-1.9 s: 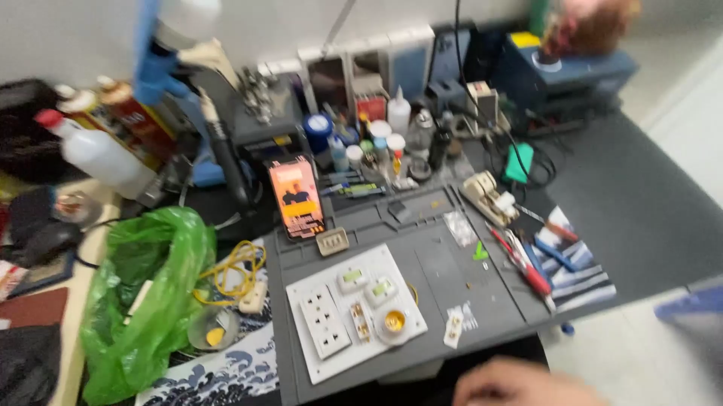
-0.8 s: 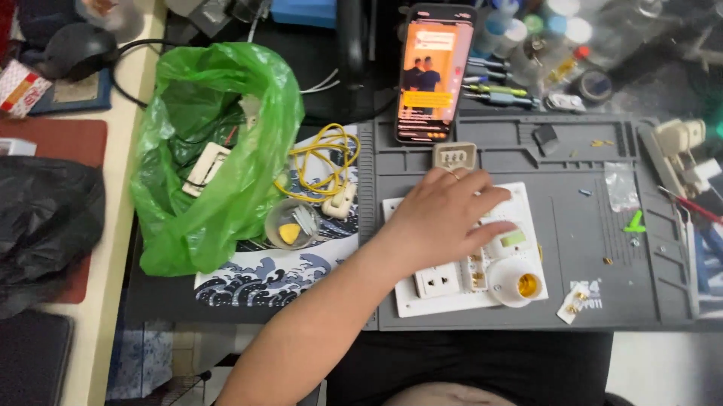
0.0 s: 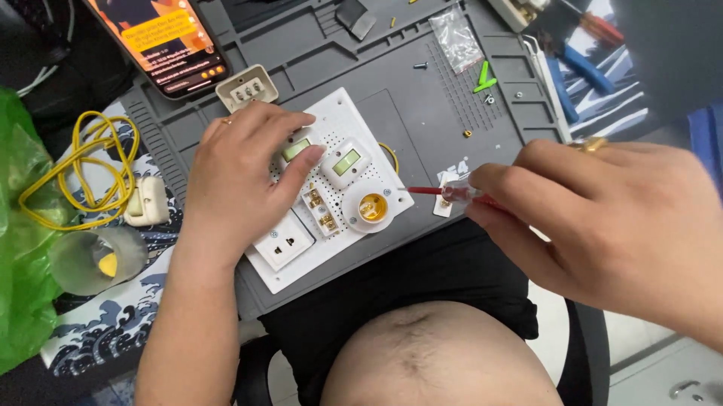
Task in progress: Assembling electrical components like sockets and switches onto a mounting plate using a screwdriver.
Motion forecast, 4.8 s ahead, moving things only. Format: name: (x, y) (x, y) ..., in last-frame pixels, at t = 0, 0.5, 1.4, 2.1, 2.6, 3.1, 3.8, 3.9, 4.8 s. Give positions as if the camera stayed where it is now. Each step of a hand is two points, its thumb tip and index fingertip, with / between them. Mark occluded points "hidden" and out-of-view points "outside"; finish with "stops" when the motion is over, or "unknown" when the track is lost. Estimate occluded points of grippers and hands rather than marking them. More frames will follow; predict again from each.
red-handled tester screwdriver: (465, 194) (423, 195) (413, 184) (435, 177) (395, 204) (389, 200) (411, 195) (421, 190) (413, 194)
right hand: (471, 197)/(486, 181) (432, 194)/(462, 194) (434, 188)/(432, 162) (432, 182)/(489, 168) (397, 208)/(478, 201) (421, 185)/(487, 208) (425, 199)/(476, 182) (423, 192)/(489, 175) (440, 186)/(445, 175)

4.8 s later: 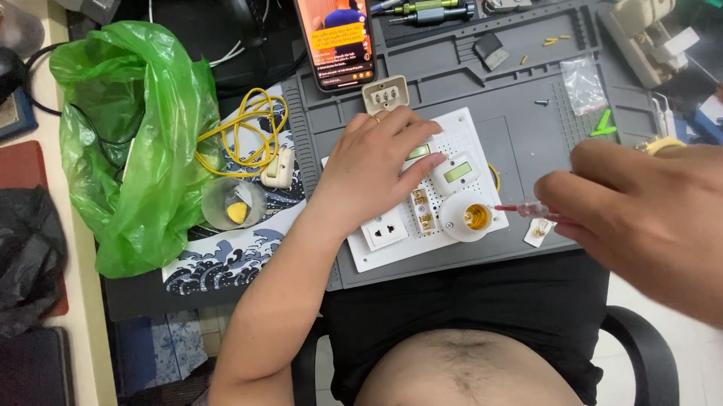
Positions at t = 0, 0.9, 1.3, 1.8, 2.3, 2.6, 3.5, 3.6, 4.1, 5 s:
red-handled tester screwdriver: (535, 210) (538, 207) (534, 212) (535, 205) (531, 206) (519, 206) (542, 208) (548, 202) (527, 205) (514, 211)
right hand: (560, 209)/(570, 200) (543, 221)/(584, 208) (551, 212)/(563, 206) (555, 228)/(556, 185) (545, 198)/(619, 214) (545, 210)/(553, 204) (532, 213)/(616, 220) (536, 213)/(582, 187) (529, 202)/(609, 198) (554, 218)/(544, 204)

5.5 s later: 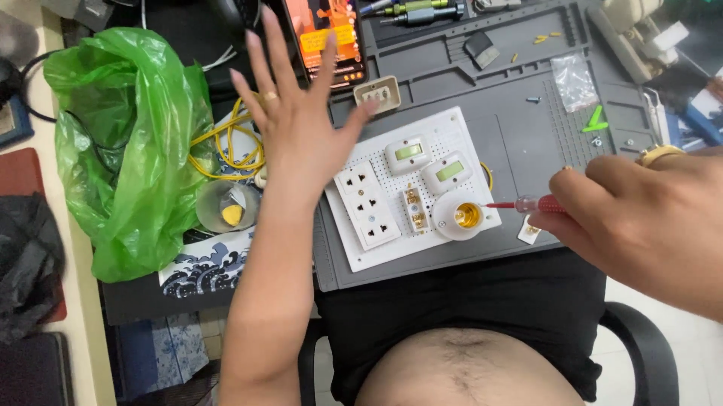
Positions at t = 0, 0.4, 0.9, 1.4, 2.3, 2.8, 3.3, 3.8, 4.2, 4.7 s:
red-handled tester screwdriver: (538, 204) (506, 209) (513, 210) (524, 206) (513, 208) (510, 214) (524, 202) (531, 203) (498, 209) (515, 208)
left hand: (379, 96)/(334, 26) (360, 74)/(292, 14) (376, 87)/(309, 24) (374, 92)/(329, 31) (343, 65)/(225, 22) (425, 138)/(433, 114) (437, 155)/(440, 139) stops
right hand: (534, 214)/(598, 209) (540, 201)/(554, 211) (535, 217)/(547, 209) (562, 217)/(536, 190) (524, 219)/(570, 216) (550, 232)/(535, 212) (533, 211)/(552, 190) (530, 215)/(579, 205) (561, 194)/(530, 209) (507, 222)/(552, 193)

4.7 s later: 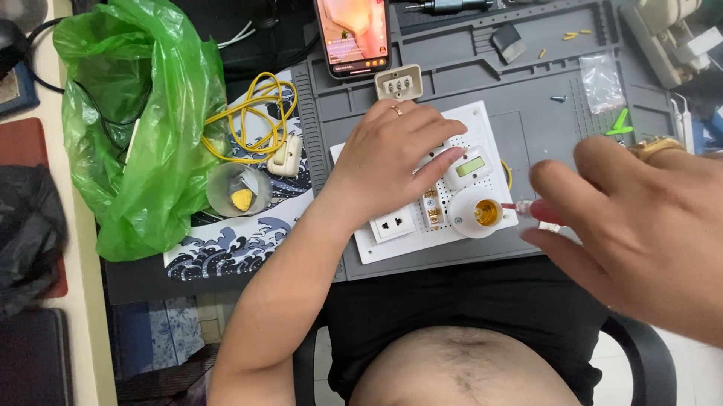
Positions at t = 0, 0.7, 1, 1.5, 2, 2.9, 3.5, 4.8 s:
red-handled tester screwdriver: (537, 209) (533, 208) (510, 210) (515, 207) (525, 216) (572, 201) (592, 187) (575, 202)
right hand: (528, 222)/(577, 196) (523, 218)/(601, 216) (564, 212)/(519, 218) (537, 215)/(561, 224) (569, 227)/(496, 220) (553, 205)/(539, 179) (628, 197)/(569, 188) (582, 205)/(585, 182)

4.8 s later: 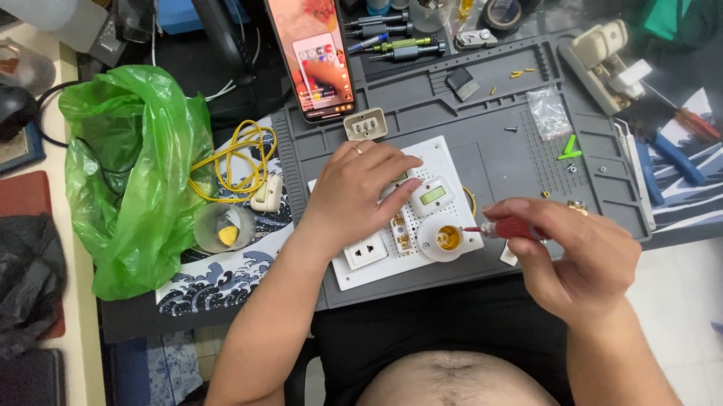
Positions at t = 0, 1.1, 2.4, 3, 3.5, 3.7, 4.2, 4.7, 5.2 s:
red-handled tester screwdriver: (506, 228) (508, 233) (499, 232) (470, 236) (457, 236) (457, 236) (452, 239) (494, 228) (472, 236)
right hand: (512, 230)/(513, 209) (547, 246)/(528, 210) (506, 245)/(524, 225) (496, 237)/(506, 223) (528, 231)/(475, 226) (481, 239)/(492, 231) (503, 221)/(487, 242) (501, 228)/(522, 215) (473, 236)/(529, 235)

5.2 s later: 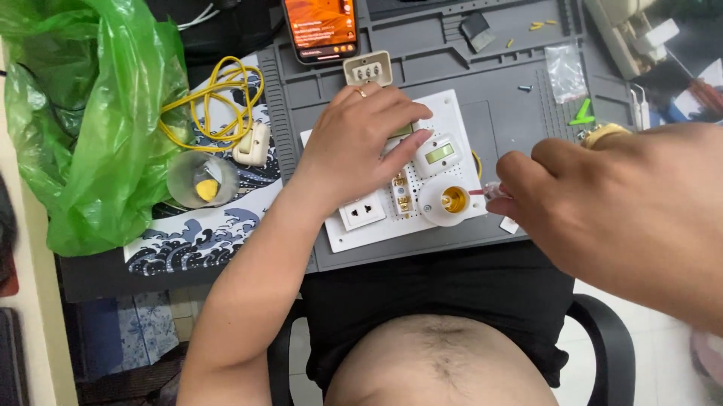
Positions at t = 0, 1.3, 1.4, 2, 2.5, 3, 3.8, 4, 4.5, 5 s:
red-handled tester screwdriver: (493, 192) (445, 215) (443, 215) (443, 220) (446, 220) (445, 219) (443, 217) (443, 216) (447, 216) (471, 225)
left hand: (425, 133)/(426, 120) (413, 116)/(414, 94) (372, 71)/(359, 37) (325, 29)/outside (349, 38)/outside (371, 50)/outside (345, 35)/outside (337, 38)/outside (297, 64)/outside (296, 53)/outside
right hand: (494, 192)/(557, 191) (460, 232)/(512, 230) (449, 239)/(516, 235) (507, 225)/(495, 231) (453, 243)/(516, 247) (461, 239)/(507, 236) (461, 237)/(510, 237) (462, 231)/(515, 242) (467, 229)/(515, 242) (526, 235)/(467, 221)

